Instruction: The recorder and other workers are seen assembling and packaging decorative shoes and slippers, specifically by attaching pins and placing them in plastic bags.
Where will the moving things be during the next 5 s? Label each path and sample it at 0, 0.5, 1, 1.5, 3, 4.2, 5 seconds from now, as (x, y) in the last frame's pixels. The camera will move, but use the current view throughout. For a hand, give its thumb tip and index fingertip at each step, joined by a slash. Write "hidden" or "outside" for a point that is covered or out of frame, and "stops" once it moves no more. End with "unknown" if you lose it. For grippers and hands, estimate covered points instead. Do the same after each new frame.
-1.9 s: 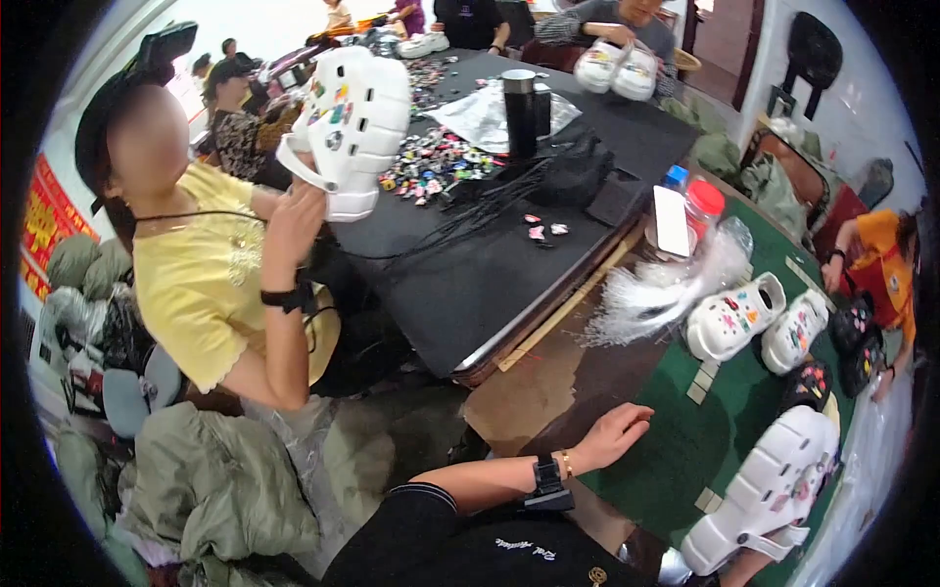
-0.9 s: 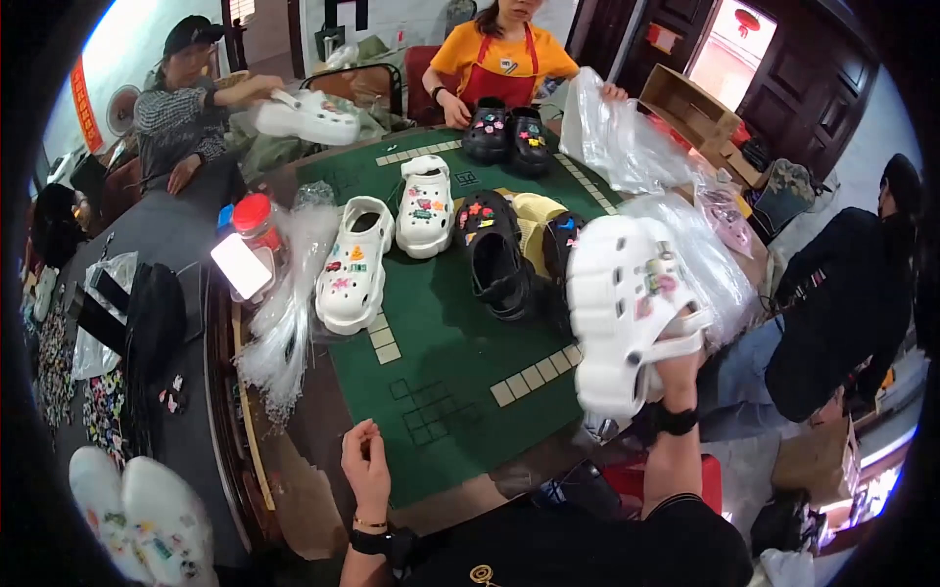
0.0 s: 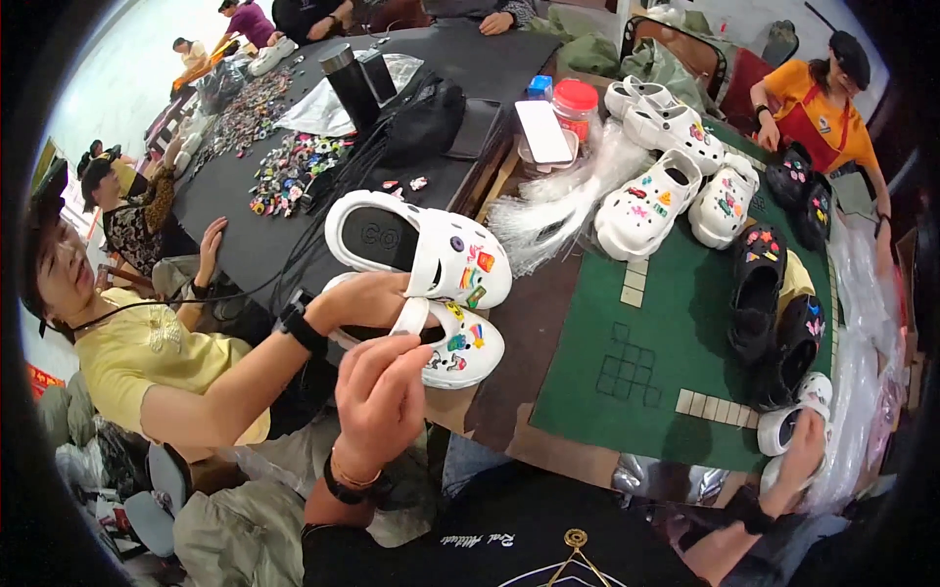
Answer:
pair of white clogs with colorful charms: (420, 286) (420, 286) (478, 313) (607, 375) (596, 362) (598, 369) (605, 368)
left hand: (412, 368)/(425, 348) (412, 301)/(421, 231) (455, 309)/(454, 296) (620, 410)/(593, 380) (538, 327)/(568, 302) (648, 404)/(648, 414) (608, 319)/(600, 311)
right hand: (806, 415)/(806, 410) (709, 398)/(710, 393) (711, 408)/(711, 403) (650, 406)/(675, 373) (651, 410)/(666, 375) (648, 400)/(655, 343) (657, 328)/(650, 330)

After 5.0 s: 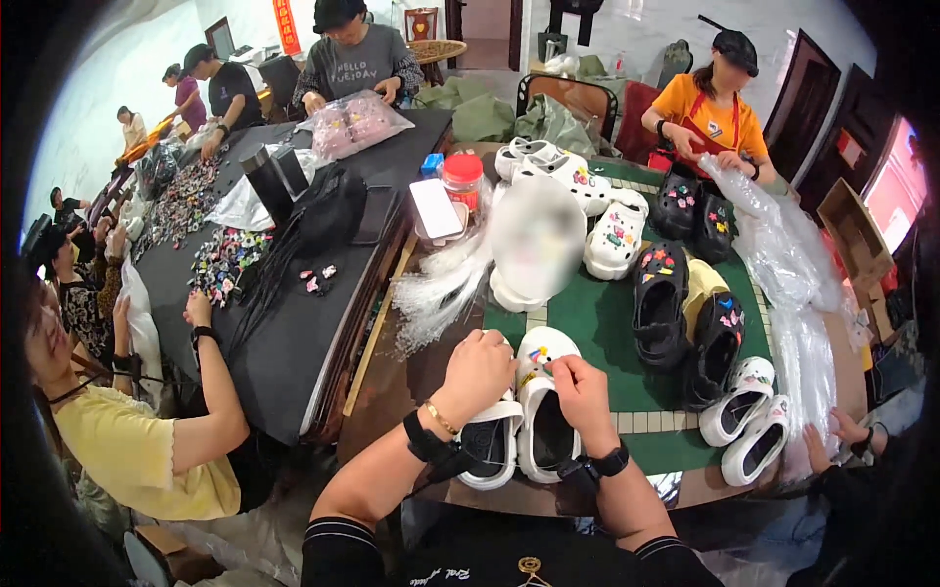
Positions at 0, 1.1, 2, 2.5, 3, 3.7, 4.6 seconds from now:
left hand: (514, 364)/(505, 359) (515, 353)/(509, 351) (531, 319)/(510, 331) (535, 344)/(527, 335) (491, 353)/(473, 353) (492, 346)/(471, 351) (510, 360)/(500, 357)
right hand: (559, 363)/(555, 366) (537, 343)/(539, 331) (557, 338)/(562, 335) (537, 323)/(539, 343) (527, 344)/(530, 357) (500, 363)/(494, 345) (503, 353)/(496, 328)

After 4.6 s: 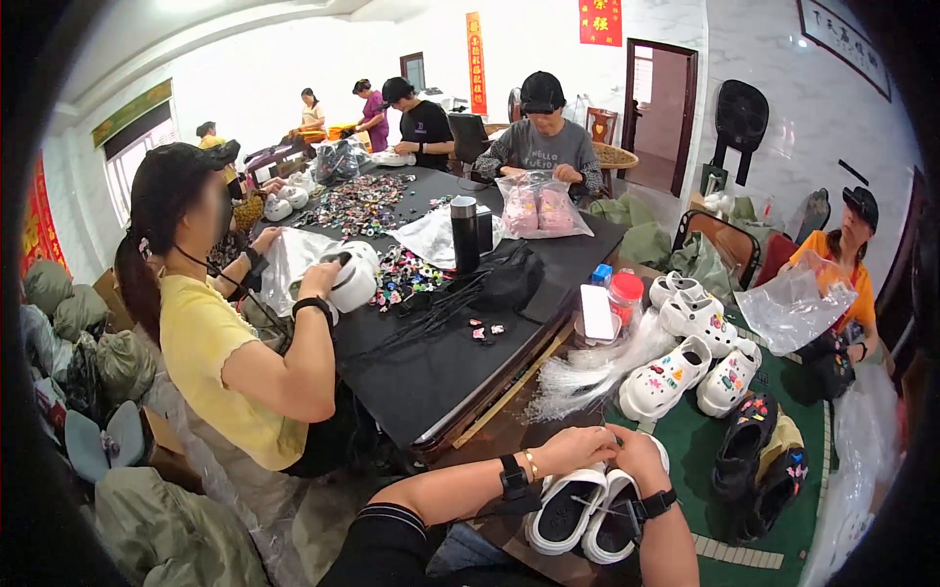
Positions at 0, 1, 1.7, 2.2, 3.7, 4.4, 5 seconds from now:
pair of white clogs with colorful charms: (599, 496) (598, 495) (595, 499) (597, 497) (607, 492) (695, 534) (682, 558)
left hand: (614, 455)/(607, 450) (613, 463)/(596, 457) (610, 464)/(602, 455) (611, 460)/(596, 458) (590, 487)/(614, 479) (678, 540)/(700, 539) (668, 561)/(695, 546)
right hand: (607, 450)/(610, 428) (607, 444)/(610, 430) (607, 447)/(610, 432) (608, 446)/(612, 430) (643, 495)/(651, 482) (717, 553)/(727, 540) (716, 583)/(722, 568)

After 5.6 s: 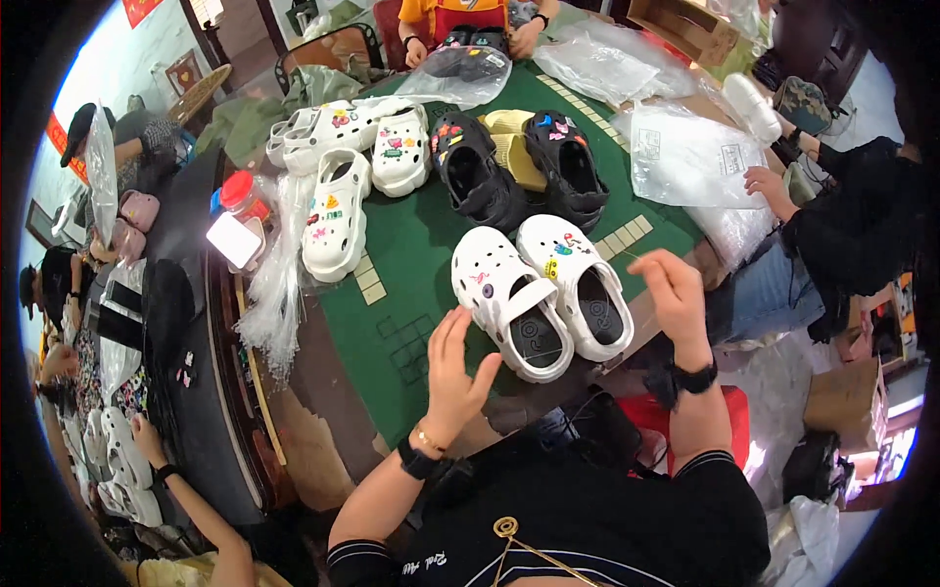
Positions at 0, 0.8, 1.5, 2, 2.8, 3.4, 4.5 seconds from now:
pair of black clogs with charms: (519, 169) (519, 169) (519, 169) (519, 169) (517, 165) (541, 173) (640, 231)
thin clear plastic tie: hidden hidden (324, 406) (402, 389) (450, 214) (545, 199) hidden
left hand: (496, 357)/(470, 315) (375, 402)/(398, 406) (348, 402)/(374, 396) (375, 411)/(395, 413) (383, 420)/(396, 425) (380, 420)/(392, 425) (389, 416)/(401, 420)
right hand: (634, 272)/(629, 273) (436, 386)/(436, 374) (406, 434)/(387, 403) (419, 367)/(409, 375) (471, 227)/(466, 191) (543, 234)/(566, 215) (683, 267)/(679, 252)

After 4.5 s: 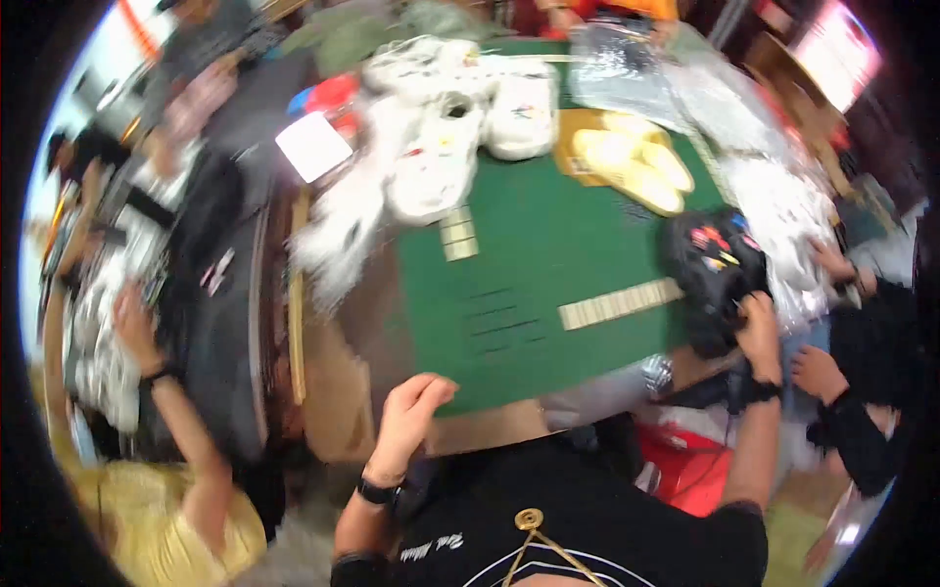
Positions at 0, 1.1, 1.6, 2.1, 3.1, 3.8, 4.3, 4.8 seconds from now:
pair of pale yellow slippers: hidden hidden hidden hidden (350, 538) (423, 346) (405, 351) (406, 347)
clear plastic slipper bag: hidden hidden hidden hidden (349, 527) (412, 336) (394, 341) (386, 344)
stack of translucent printed plastic bags: hidden hidden hidden hidden (455, 71) (486, 65) (741, 130) (735, 166)
green woven sack: hidden (370, 504) (373, 501) (393, 473) hidden hidden hidden hidden
thin clear plastic tie: hidden (538, 281) (542, 275) (544, 260) (548, 225) hidden hidden hidden
left hand: (441, 385)/(450, 392) (405, 533)/(401, 532) (420, 486)/(415, 483) (381, 492)/(374, 492) (343, 575)/(333, 549) (403, 429)/(386, 385) (382, 422)/(360, 384) (370, 428)/(337, 394)
right hand: (744, 322)/(746, 307) (549, 291)/(549, 282) (552, 290)/(551, 280) (565, 284)/(566, 275) (539, 251)/(544, 248) (526, 89)/(523, 92) (788, 180)/(782, 181) (775, 205)/(771, 211)

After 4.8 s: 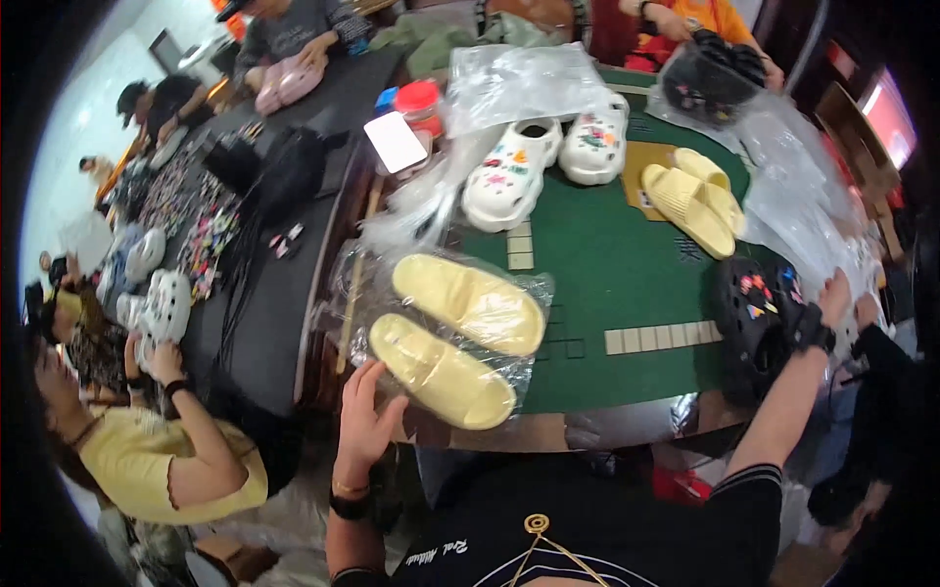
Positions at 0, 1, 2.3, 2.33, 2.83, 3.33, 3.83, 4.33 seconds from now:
pair of pale yellow slippers: (455, 338) (470, 341) (514, 349) (511, 349) (520, 353) (477, 352) (246, 333) (447, 345)
clear plastic slipper bag: (438, 330) (454, 338) (490, 350) (489, 350) (510, 349) (529, 323) (513, 314) (532, 337)
stack of translucent printed plastic bags: (805, 220) (808, 201) stops
left hand: (403, 402)/(381, 365) (352, 340)/(352, 340) (436, 396)/(444, 388) (444, 394)/(449, 381) (516, 358)/(513, 344) (461, 362)/(457, 358) (246, 363)/(227, 342) (433, 362)/(423, 355)
right hand: (838, 267)/(834, 273) (570, 303)/(575, 310) (591, 290)/(594, 295) (591, 291)/(593, 296) (584, 311)/(588, 313) (620, 282)/(624, 282) (632, 299)/(637, 302) (577, 316)/(585, 318)

